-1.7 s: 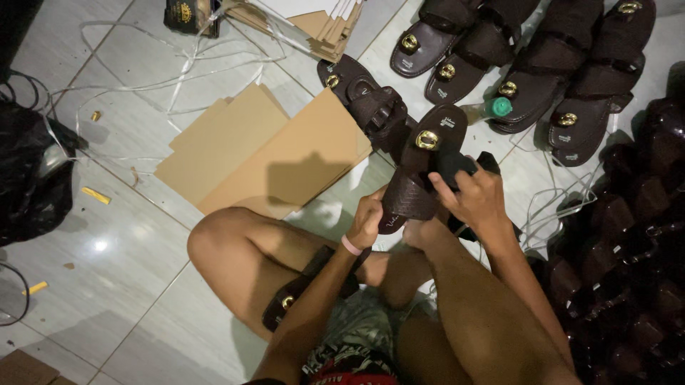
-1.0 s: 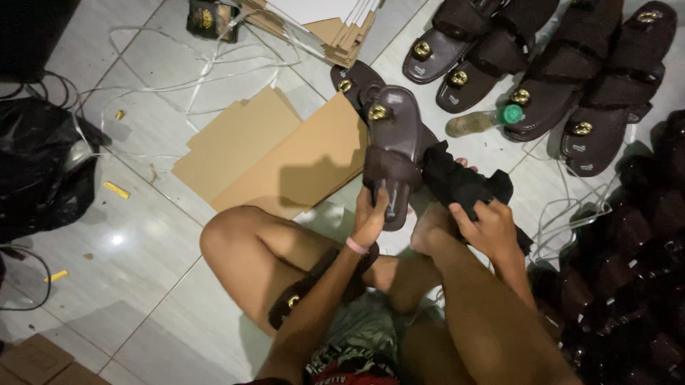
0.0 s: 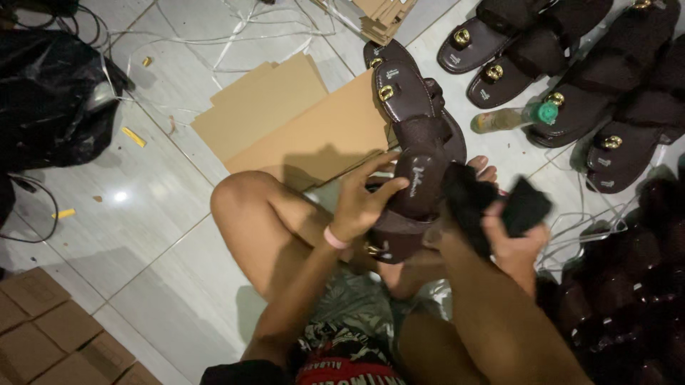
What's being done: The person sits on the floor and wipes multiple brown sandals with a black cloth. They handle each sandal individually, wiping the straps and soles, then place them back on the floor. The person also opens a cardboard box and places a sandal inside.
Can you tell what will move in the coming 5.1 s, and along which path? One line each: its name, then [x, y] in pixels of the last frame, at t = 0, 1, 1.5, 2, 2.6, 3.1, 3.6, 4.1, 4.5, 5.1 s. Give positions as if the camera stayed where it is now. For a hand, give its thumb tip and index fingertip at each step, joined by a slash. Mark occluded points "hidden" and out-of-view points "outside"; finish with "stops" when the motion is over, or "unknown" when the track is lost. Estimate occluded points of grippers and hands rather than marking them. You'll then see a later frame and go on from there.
black cloth: [487, 205] [492, 210] [499, 179] [535, 195] [474, 201] [481, 201] [480, 198] [473, 193] [476, 203] [528, 215]
brown sandal with gold toe ornament: [409, 205] [433, 187] [438, 194] [434, 225] [409, 103] [432, 106] [442, 108] [449, 112] [439, 130] [468, 202]
left hand: [404, 185]/[398, 157] [418, 172]/[414, 147] [400, 203]/[403, 147] [382, 243]/[398, 232] [361, 154]/[423, 144] [374, 161]/[411, 150] [371, 162]/[413, 138] [390, 175]/[435, 140] [398, 178]/[417, 154] [420, 159]/[412, 124]
right hand: [502, 218]/[509, 216] [456, 226]/[473, 202] [473, 203]/[471, 189] [491, 212]/[503, 204] [442, 227]/[455, 217] [437, 213]/[450, 204] [441, 205]/[453, 187] [432, 214]/[462, 212] [436, 230]/[435, 228] [518, 213]/[515, 215]

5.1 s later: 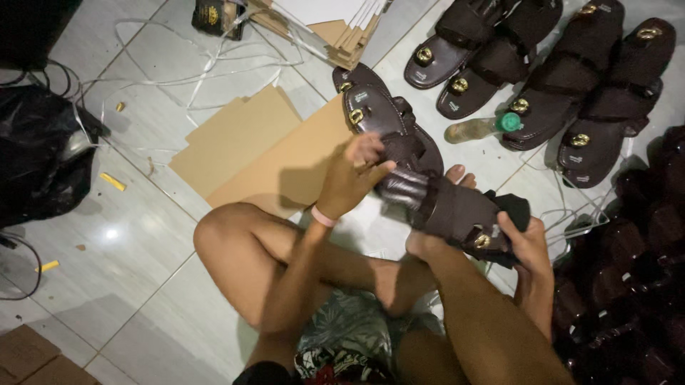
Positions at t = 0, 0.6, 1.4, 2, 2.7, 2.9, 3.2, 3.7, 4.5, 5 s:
black cloth: [508, 217] [479, 222] [513, 234] [487, 192] [504, 202] [512, 210] [501, 250] [490, 218] [493, 188] [505, 190]
plastic bottle with green cap: [483, 127] [483, 127] [483, 127] [483, 127] [483, 127] [483, 127] [483, 127] [483, 127] [510, 122] [560, 125]
brown sandal with gold toe ornament: [449, 211] [435, 175] [455, 163] stops
brown sandal with gold toe ornament: [580, 41] [580, 41] [580, 41] [580, 41] [639, 4] outside [492, 83] [238, 145] [418, 171] [417, 161]
brown sandal with gold toe ornament: [542, 102] [542, 102] [542, 102] [543, 95] [596, 86] [651, 118] [499, 198] [325, 207] stops
left hand: [394, 177]/[383, 143] [403, 160]/[387, 127] [400, 196]/[393, 175] [393, 203]/[397, 194] [389, 198]/[392, 191] [395, 194]/[395, 186] [435, 228]/[431, 157] [287, 170]/[272, 158] [392, 205]/[403, 162] [376, 181]/[408, 152]
right hand: [499, 217]/[497, 219] [487, 204]/[479, 212] [579, 210]/[578, 212] [515, 106]/[502, 116] [566, 118]/[563, 122] [584, 154]/[582, 152] [495, 241]/[492, 234] [489, 189]/[495, 203] [541, 112]/[566, 127] [614, 134]/[607, 135]

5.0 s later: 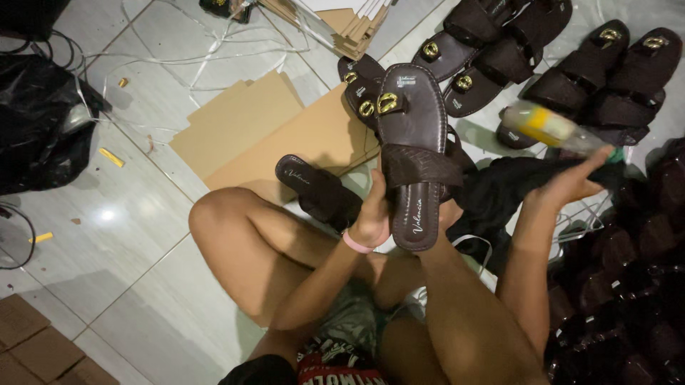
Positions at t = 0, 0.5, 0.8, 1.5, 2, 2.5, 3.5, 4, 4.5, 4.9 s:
black cloth: [501, 192] [489, 191] [487, 201] [472, 215] [461, 203] [456, 205] [490, 212] [488, 193] [462, 191] [474, 203]
plastic bottle with green cap: [559, 130] [501, 120] stops
brown sandal with gold toe ornament: [415, 157] [415, 154] [411, 149] [408, 144] [419, 143] [420, 144] [418, 151] [435, 179] [443, 190] [449, 204]
left hand: [372, 173]/[406, 147] [426, 194]/[403, 141] [418, 187]/[395, 142] [402, 184]/[400, 148] [400, 186]/[402, 133] [370, 170]/[400, 133] [372, 173]/[400, 144] [383, 189]/[419, 162] [388, 206]/[418, 172] [376, 226]/[405, 182]
right hand: [611, 143]/[605, 144] [510, 136]/[515, 126] [524, 155]/[521, 153] [435, 233]/[453, 236] [424, 224]/[452, 224] [413, 232]/[450, 229] [483, 223]/[490, 213] [466, 226]/[501, 212] [438, 233]/[469, 211] [450, 241]/[487, 231]

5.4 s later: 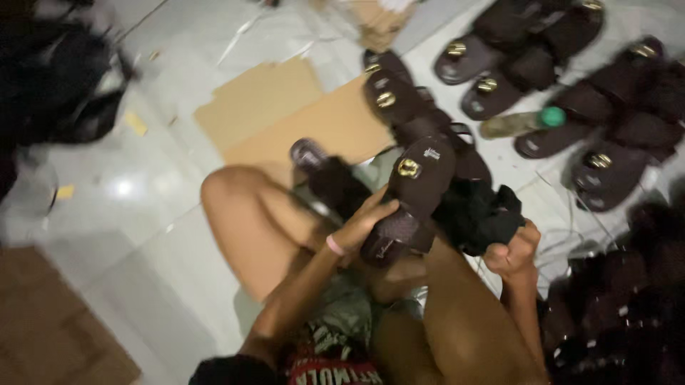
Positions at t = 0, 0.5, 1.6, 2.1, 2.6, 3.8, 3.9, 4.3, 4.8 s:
black cloth: [479, 216] [453, 198] [458, 220] [454, 217] [422, 186] [405, 193] [411, 186] [411, 181] [435, 190]
brown sandal with gold toe ornament: [409, 201] [303, 223] [243, 281] stops
brown sandal with gold toe ornament: [332, 180] [332, 180] [333, 184] [269, 102] [344, 102] [370, 100] [375, 102] [380, 109] [386, 124]
left hand: [393, 200]/[407, 186] [316, 193]/[321, 180] [330, 166]/[338, 154] [306, 151]/[288, 121] [345, 171]/[348, 170] [313, 150]/[363, 112] [321, 159]/[364, 118] [326, 163]/[363, 123] [321, 156]/[359, 135]
right hand: [489, 239]/[486, 226] [441, 199]/[442, 211] [406, 223]/[409, 218] [401, 203]/[408, 200] [386, 194]/[394, 191] [372, 205]/[406, 208] [374, 196]/[409, 205] [379, 192]/[411, 202] [401, 204]/[402, 203]

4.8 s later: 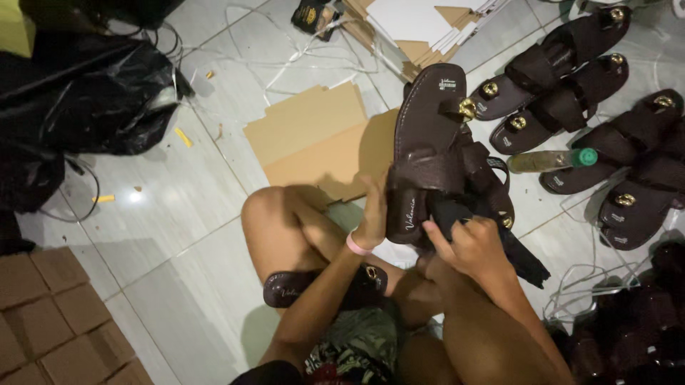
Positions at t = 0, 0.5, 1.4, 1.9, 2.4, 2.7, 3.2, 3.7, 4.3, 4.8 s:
black cloth: [471, 219] [493, 227] [555, 258] [594, 273] [574, 255] [527, 247] [540, 300] [534, 278] [538, 258] [550, 271]
brown sandal with gold toe ornament: [324, 288] [324, 288] [340, 288] [340, 294] [360, 160] [397, 172] [407, 166] [466, 176] [473, 181] [482, 176]
brown sandal with gold toe ornament: [429, 155] [438, 183] [472, 250] [508, 259] [483, 247] [476, 216] [455, 223] [496, 226] [507, 232] [498, 210]
brown sandal with gold toe ornament: [640, 203] [640, 203] [640, 203] [640, 203] [640, 203] [640, 203] [640, 203] [640, 203] [670, 201] outside
left hand: [366, 180]/[398, 162] [386, 192]/[420, 192] [352, 298]/[361, 258] [342, 286]/[359, 258] [344, 163]/[342, 153] [371, 175]/[359, 160] [428, 189]/[408, 163] [478, 219]/[456, 182] [482, 222]/[462, 175] [457, 218]/[441, 182]
right hand: [437, 230]/[438, 229] [473, 229]/[479, 233] [538, 261]/[542, 256] [579, 276]/[577, 274] [557, 253]/[564, 245] [522, 236]/[518, 232] [634, 332]/[628, 332] [622, 230]/[609, 228] [635, 206]/[622, 204] [644, 263]/[658, 257]

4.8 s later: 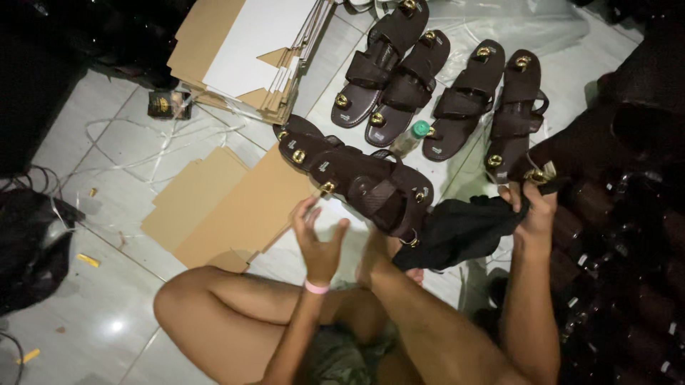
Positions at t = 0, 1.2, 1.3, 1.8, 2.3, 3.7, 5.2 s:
black cloth: [462, 230] [431, 195] [427, 201] [449, 198] [440, 200] [388, 225] [407, 237]
plastic bottle with green cap: [410, 138] [409, 140] [410, 139] [467, 131] [438, 133] [417, 138] [417, 138]
brown sandal with gold toe ornament: [648, 91] [320, 199] [323, 200] [330, 190] [317, 191] [337, 171] [250, 178]
brown sandal with gold toe ornament: [578, 148] [248, 256] [248, 256] [248, 256] [248, 256] [248, 256] [306, 262]
left hand: [351, 222]/[318, 199] [299, 220]/[343, 212] [298, 227]/[348, 226] [294, 219]/[337, 208] [282, 211]/[338, 204] [315, 202]/[331, 184] [292, 279]/[279, 236]
right hand: [524, 188]/[532, 178] [412, 136]/[428, 129] [415, 134]/[428, 126] [513, 131]/[505, 132] [452, 122]/[465, 123] [365, 242]/[378, 242] [398, 233]/[404, 226]

